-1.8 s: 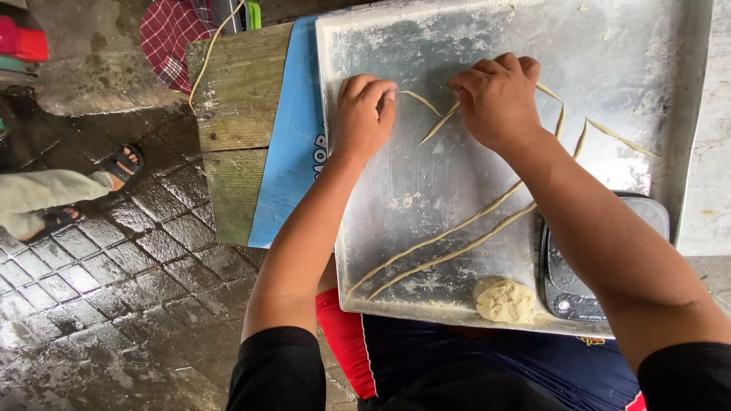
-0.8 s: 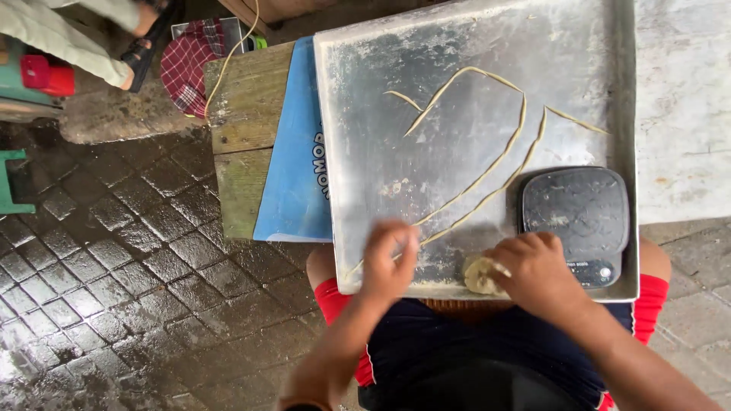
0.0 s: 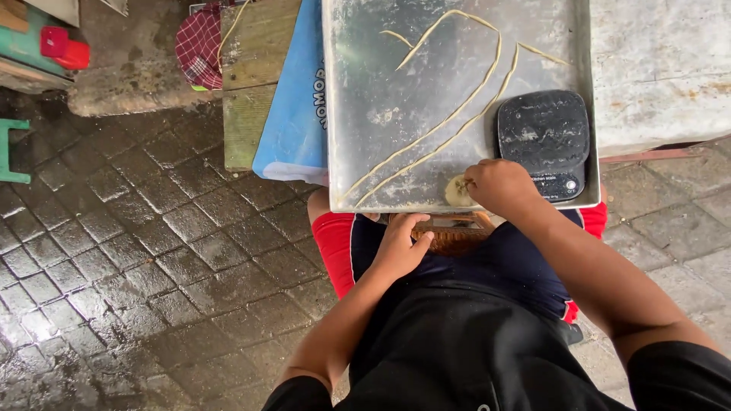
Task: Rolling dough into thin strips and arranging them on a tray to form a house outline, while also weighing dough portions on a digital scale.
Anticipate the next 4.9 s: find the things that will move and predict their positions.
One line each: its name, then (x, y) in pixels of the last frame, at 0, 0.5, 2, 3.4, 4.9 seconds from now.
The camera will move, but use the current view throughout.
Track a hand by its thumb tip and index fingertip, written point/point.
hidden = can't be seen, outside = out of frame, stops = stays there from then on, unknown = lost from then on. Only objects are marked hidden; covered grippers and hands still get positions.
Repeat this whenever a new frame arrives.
short thin dough strip: hidden hidden (487, 203) hidden (393, 163)
left hand: (430, 235)/(427, 218) (429, 234)/(427, 219) (426, 175)/(442, 166) (387, 215)/(402, 166) (330, 154)/(385, 98)
right hand: (473, 184)/(472, 181) (480, 175)/(474, 171) (462, 189)/(459, 187) (377, 219)/(456, 131) (405, 173)/(409, 148)

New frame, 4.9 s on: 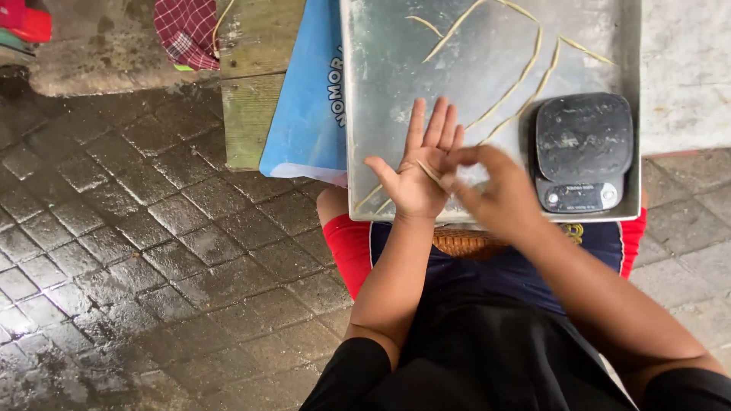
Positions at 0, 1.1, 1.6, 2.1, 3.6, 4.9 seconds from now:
short thin dough strip: (431, 175) (405, 32) (405, 23) (400, 17) (383, 23) (389, 25)
left hand: (360, 164)/(420, 100) (395, 42)/(393, 34) (395, 28)/(394, 31) (394, 24)/(395, 18) (372, 40)/(373, 31) (336, 61)/(358, 44)
right hand: (445, 187)/(450, 159) (519, 65)/(517, 56) (523, 89)/(521, 79) (479, 61)/(477, 52) outside (541, 165)/(537, 149)

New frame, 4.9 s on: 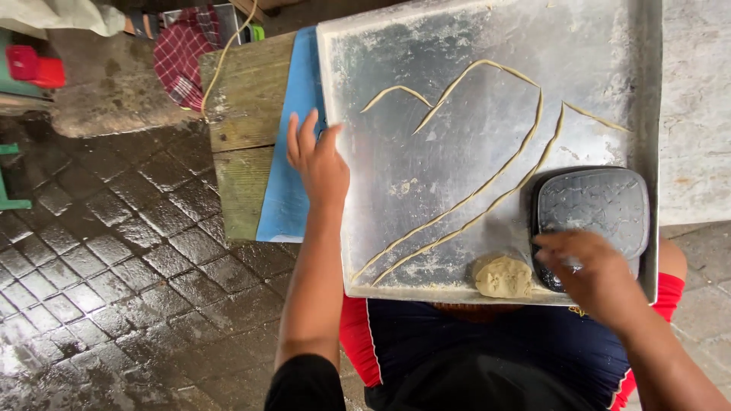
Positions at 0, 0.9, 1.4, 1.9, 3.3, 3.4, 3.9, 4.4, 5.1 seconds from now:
short thin dough strip: hidden hidden (555, 240) (586, 229) hidden hidden hidden (397, 261) (356, 126)
left hand: (321, 146)/(342, 129) (350, 289)/(346, 280) (348, 284)/(345, 276) (352, 299)/(341, 289) outside/(442, 326) outside/(448, 300) (403, 358)/(450, 268) (335, 281)/(382, 212) (345, 145)/(338, 137)
right hand: (544, 258)/(538, 240) (513, 267)/(516, 269) (560, 253)/(556, 244) (594, 233)/(598, 229) outside/(524, 357) outside (465, 409)/(513, 301) (413, 275)/(408, 261) (404, 123)/(398, 114)

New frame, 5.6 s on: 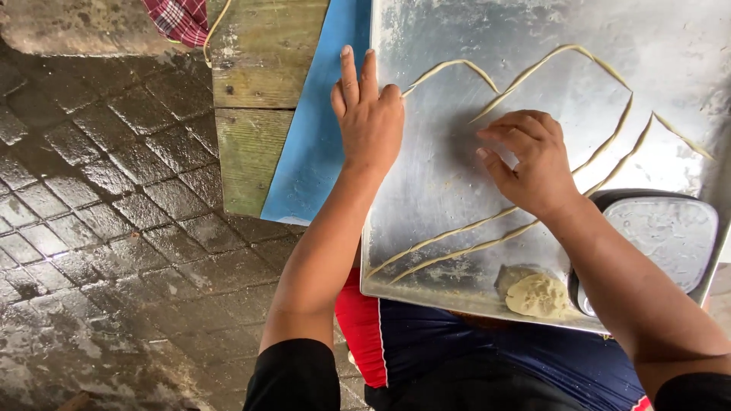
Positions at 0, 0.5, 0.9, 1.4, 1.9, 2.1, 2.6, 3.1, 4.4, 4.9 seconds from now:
short thin dough strip: (405, 92) (396, 93) (391, 96) stops
left hand: (388, 94)/(388, 114) (382, 91)/(382, 95) (378, 111)/(378, 105) (329, 199)/(334, 192) (359, 293)/(343, 279) (376, 305)/(352, 286) (372, 291)/(356, 275) stops
right hand: (481, 149)/(479, 135) (459, 140)/(459, 126) (463, 85)/(455, 70) (627, 185)/(607, 182) (531, 300)/(532, 288) (535, 299)/(530, 285) (541, 296)/(533, 279) (536, 276)/(530, 269) (545, 333)/(539, 296) (535, 304)/(538, 277)

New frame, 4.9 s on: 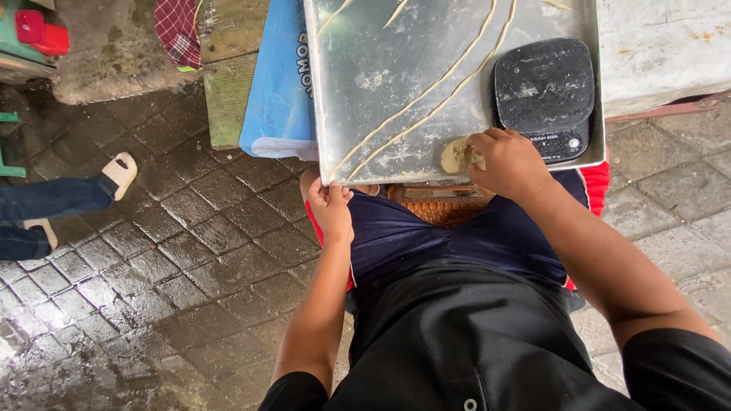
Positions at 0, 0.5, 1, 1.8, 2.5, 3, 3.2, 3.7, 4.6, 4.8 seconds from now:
small dough piece for a thin strip: hidden hidden hidden hidden (485, 155) (509, 138) (513, 144) (497, 158) (461, 188) (457, 181)
left hand: (332, 183)/(321, 179) (334, 184)/(322, 179) (332, 190)/(319, 188) (434, 173)/(444, 190) (433, 174)/(444, 192) (434, 175)/(449, 192) (450, 195)/(454, 200) (442, 183)/(440, 177) (457, 189)/(458, 187) (454, 179)/(453, 177)
right hand: (473, 167)/(470, 142) (415, 186)/(408, 167) (464, 159)/(461, 151) (478, 169)/(489, 157) (496, 162)/(488, 157) (504, 146)/(510, 131) (509, 150)/(512, 137) (498, 163)/(499, 156) (464, 186)/(467, 182) (484, 170)/(486, 164)

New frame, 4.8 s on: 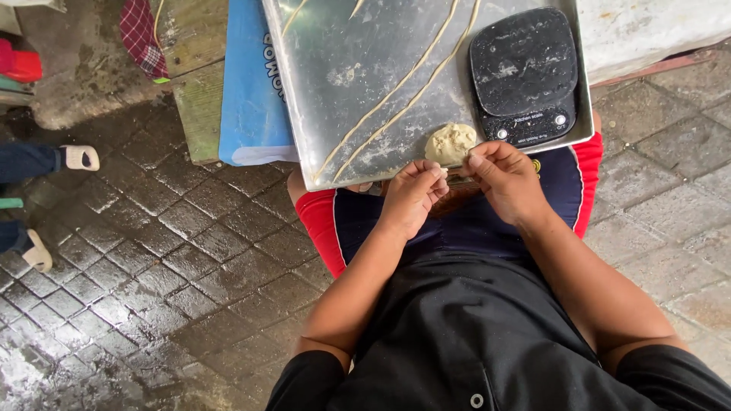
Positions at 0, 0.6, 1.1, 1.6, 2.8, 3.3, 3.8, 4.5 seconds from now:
small dough piece for a thin strip: (443, 172) (449, 176) (442, 180) (441, 161) hidden hidden hidden (354, 178)
small dough scrap: (467, 160) (468, 161) (469, 163) (537, 127) (515, 90) stops
left hand: (439, 171)/(439, 168) (443, 178)/(443, 171) (440, 179)/(436, 176) (438, 165)/(436, 158) (371, 142)/(435, 100) (376, 143)/(385, 98) (365, 155)/(387, 90) (284, 162)/(331, 96)
right hand: (469, 159)/(470, 153) (450, 186)/(450, 173) (469, 160)/(466, 154) (547, 120)/(547, 113) (408, 188)/(424, 185) (398, 166)/(444, 90) (430, 113)/(437, 37) (359, 181)/(350, 169)

